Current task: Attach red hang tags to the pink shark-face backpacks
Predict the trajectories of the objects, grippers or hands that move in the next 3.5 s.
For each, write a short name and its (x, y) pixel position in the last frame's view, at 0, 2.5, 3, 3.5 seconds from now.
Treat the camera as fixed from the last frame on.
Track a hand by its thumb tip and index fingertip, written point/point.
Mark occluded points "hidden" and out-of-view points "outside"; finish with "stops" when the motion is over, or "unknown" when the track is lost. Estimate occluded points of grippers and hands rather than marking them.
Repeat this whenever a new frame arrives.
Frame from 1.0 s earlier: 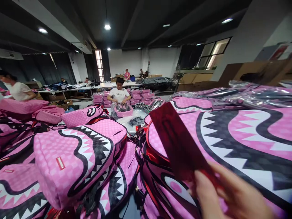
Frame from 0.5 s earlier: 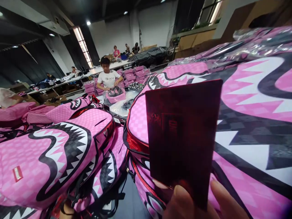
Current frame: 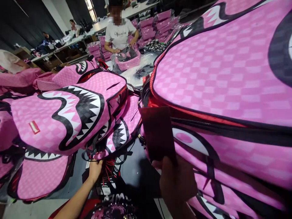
dark red hang tag: (158, 134) hidden (134, 78) (135, 75)
pink shark-face backpack: (71, 116) (71, 116) (64, 116) (57, 117)
right hand: (165, 154)/(164, 151) (129, 98)/(128, 94) (132, 85)/(134, 79) (122, 91)/(129, 82)

